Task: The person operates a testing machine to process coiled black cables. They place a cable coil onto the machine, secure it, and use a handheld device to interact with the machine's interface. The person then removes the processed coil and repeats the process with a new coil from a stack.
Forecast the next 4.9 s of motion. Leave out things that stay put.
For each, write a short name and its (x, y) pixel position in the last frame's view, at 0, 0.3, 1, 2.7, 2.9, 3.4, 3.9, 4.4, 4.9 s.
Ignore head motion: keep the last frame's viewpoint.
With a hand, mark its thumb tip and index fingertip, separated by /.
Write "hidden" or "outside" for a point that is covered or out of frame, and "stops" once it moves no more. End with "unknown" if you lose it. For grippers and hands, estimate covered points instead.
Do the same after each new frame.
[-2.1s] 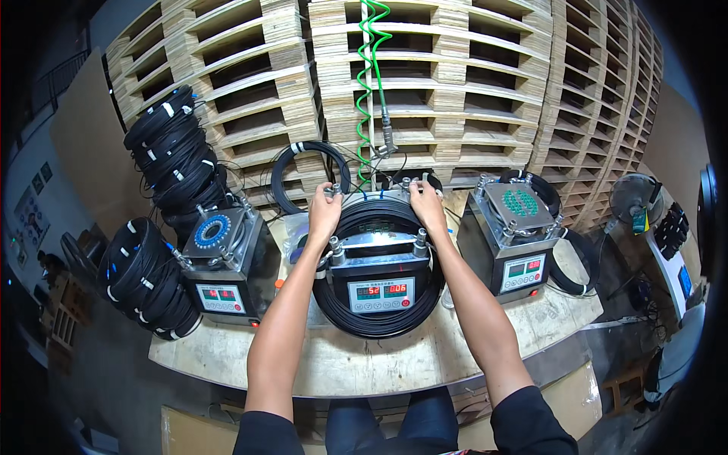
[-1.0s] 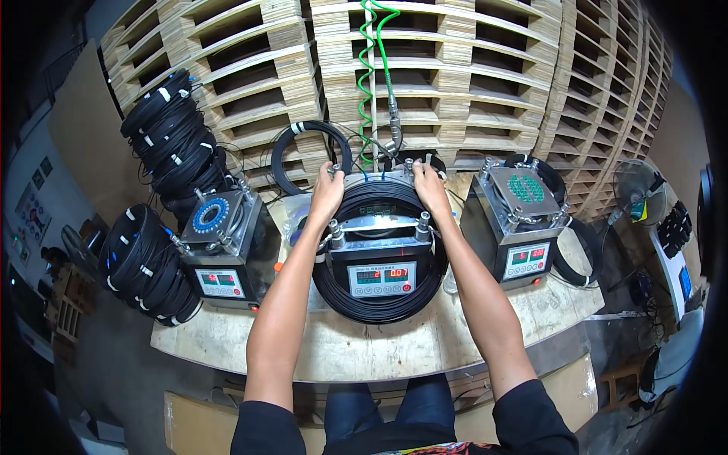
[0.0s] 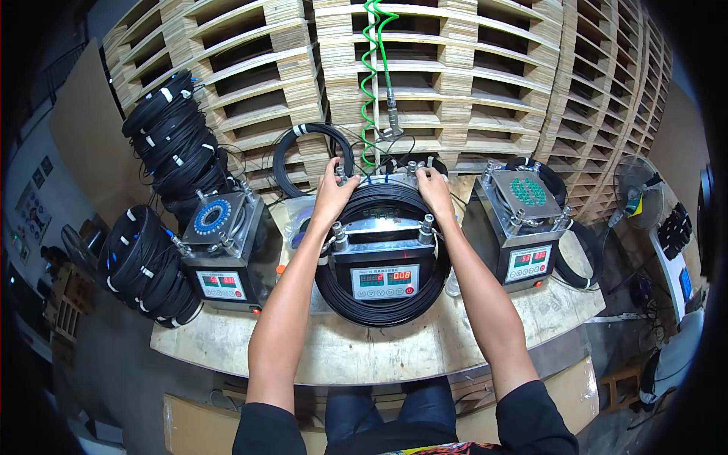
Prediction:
left hand: (358, 177)/(337, 160) (357, 180)/(337, 157) (350, 181)/(336, 165) (339, 188)/(330, 160) (347, 182)/(331, 162) stops
right hand: (418, 169)/(421, 171) (412, 170)/(414, 173) (413, 174)/(418, 168) (418, 172)/(412, 157) stops

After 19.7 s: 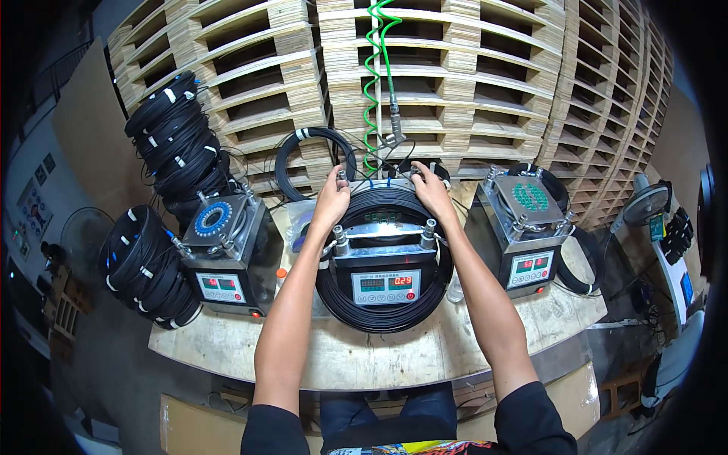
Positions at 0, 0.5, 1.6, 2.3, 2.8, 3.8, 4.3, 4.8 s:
right hand: (412, 177)/(415, 161) (413, 178)/(418, 161) (415, 174)/(414, 162) (422, 178)/(421, 164) (415, 164)/(424, 178) (402, 175)/(413, 165) (401, 169)/(409, 166) (437, 142)/(429, 138)

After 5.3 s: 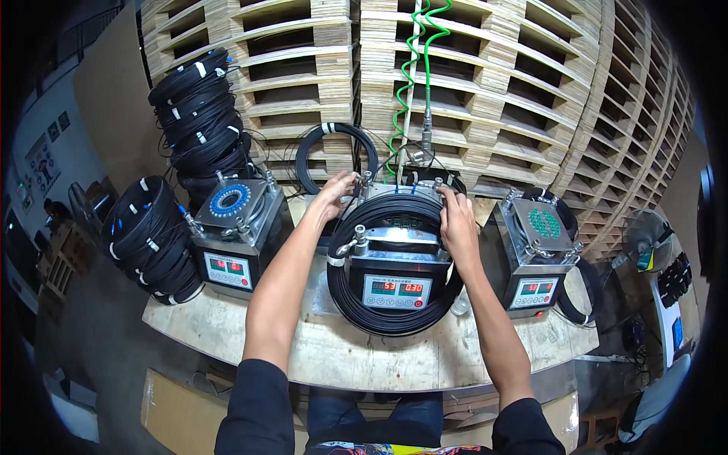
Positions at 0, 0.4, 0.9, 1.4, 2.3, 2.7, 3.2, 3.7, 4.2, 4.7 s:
left hand: (355, 174)/(352, 172) (360, 170)/(364, 179) (366, 163)/(383, 179) (324, 185)/(337, 192) (378, 252)/(369, 238) (376, 254)/(354, 220) (375, 257)/(353, 223) unknown
right hand: (447, 208)/(444, 189) (446, 212)/(443, 189) (447, 211)/(443, 189) (445, 208)/(441, 188) (457, 208)/(454, 192) (464, 242)/(468, 235) (455, 257)/(465, 246) (474, 213)/(476, 206) (414, 198)/(415, 194) (416, 187)/(417, 181)

